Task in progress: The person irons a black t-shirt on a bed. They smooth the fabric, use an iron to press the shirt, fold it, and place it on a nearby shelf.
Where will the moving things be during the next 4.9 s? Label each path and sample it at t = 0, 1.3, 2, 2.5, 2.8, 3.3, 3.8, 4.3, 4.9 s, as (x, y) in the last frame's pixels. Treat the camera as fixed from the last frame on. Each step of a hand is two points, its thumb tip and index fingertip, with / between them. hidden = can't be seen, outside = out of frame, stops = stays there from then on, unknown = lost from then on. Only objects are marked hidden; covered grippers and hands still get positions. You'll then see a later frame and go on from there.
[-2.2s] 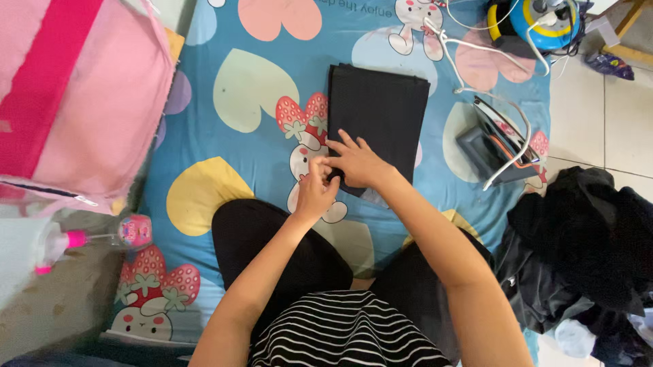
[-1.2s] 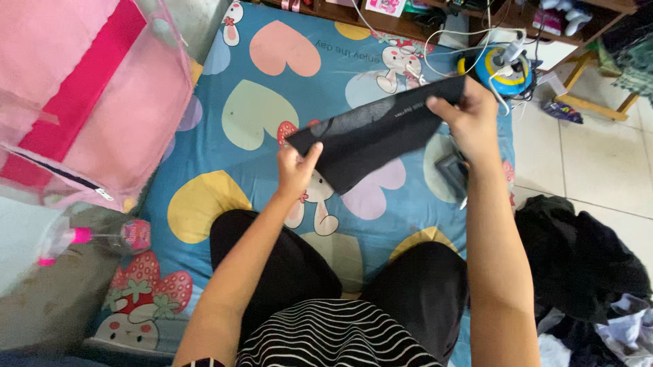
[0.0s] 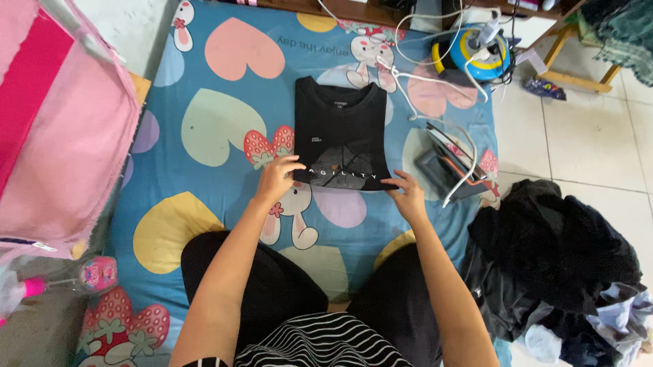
black printed t-shirt: (342, 137) (327, 134) stops
electric iron with white cord: (451, 165) (438, 153) (352, 167) (368, 147) (371, 145) (373, 147) (374, 143) (377, 132) (367, 134)
left hand: (291, 175)/(303, 166) (330, 191)/(323, 165) (331, 189)/(324, 163) (331, 185)/(325, 161) (331, 183)/(326, 159) stops
right hand: (387, 191)/(385, 180) (418, 176)/(422, 164) (361, 174)/(366, 171) (371, 148)/(375, 147) (377, 137)/(388, 139) (375, 146)/(379, 145) (378, 134)/(393, 135) (383, 123)/(398, 126) (376, 131)/(389, 130)

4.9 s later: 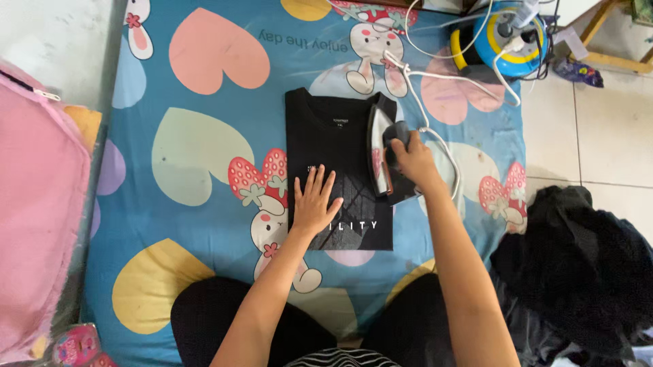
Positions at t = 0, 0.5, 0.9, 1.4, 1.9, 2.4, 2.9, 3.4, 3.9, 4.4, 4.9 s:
electric iron with white cord: (390, 155) (385, 146) (369, 137) (339, 145) (319, 130) (328, 135) (342, 116) (341, 139) (380, 171) (379, 227) (442, 223)
left hand: (341, 200)/(332, 171) (342, 198)/(332, 171) (342, 198)/(332, 170) (335, 196)/(321, 169) (328, 193)/(310, 168) (326, 195)/(309, 168) (324, 194)/(307, 169) (323, 195)/(308, 169) (313, 200)/(306, 176) (290, 200)/(285, 177) (327, 203)/(322, 181)
right hand: (396, 142)/(409, 137) (389, 128)/(402, 128) (371, 119)/(389, 110) (343, 140)/(355, 130) (312, 123)/(329, 112) (322, 126)/(340, 118) (335, 102)/(356, 96) (340, 133)/(357, 123) (379, 169)/(394, 156) (367, 236)/(373, 216) (436, 206)/(442, 205)

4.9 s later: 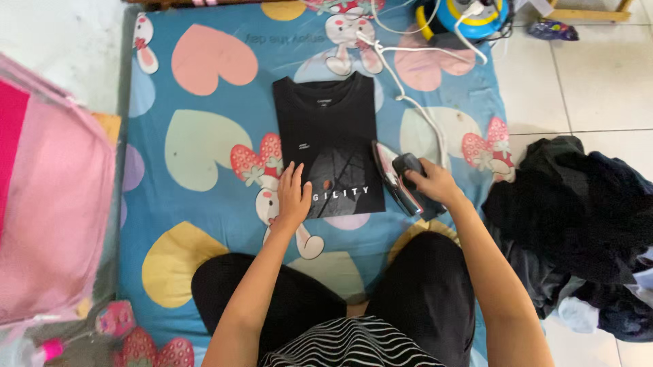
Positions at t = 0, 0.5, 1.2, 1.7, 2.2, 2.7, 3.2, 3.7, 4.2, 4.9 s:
black printed t-shirt: (330, 147) (330, 147) (330, 147) (330, 147) (335, 160) (340, 159) (327, 164) (247, 108) (206, 38) (189, 27)
electric iron with white cord: (406, 181) (413, 118) (439, 100) (450, 91) (469, 72) stops
left hand: (308, 183)/(301, 164) (314, 174)/(308, 154) (315, 158)/(309, 139) (309, 159)/(300, 140) (299, 169)/(278, 155) (306, 172)/(297, 165) (299, 163)/(288, 137) (225, 118)/(216, 88) (191, 54)/(180, 31) (170, 61)/(153, 44)
right hand: (407, 173)/(415, 173) (389, 138)/(390, 125) (413, 124)/(417, 110) (422, 118)/(429, 96) (381, 161)/(392, 156) (376, 158)/(383, 157) (367, 155)/(367, 134) (298, 103)/(297, 81) (251, 38)/(251, 16) (240, 46)/(255, 14)

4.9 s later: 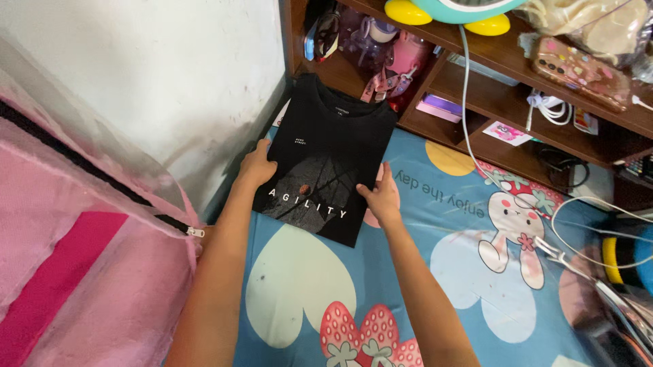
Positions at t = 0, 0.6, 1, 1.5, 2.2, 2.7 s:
black printed t-shirt: (325, 163) (316, 187) stops
left hand: (274, 164)/(265, 140) (306, 208)/(288, 180) (309, 259)/(285, 226) outside/(357, 347) outside outside
right hand: (359, 189)/(387, 164) (344, 224)/(362, 197) (365, 278)/(385, 249) outside outside outside

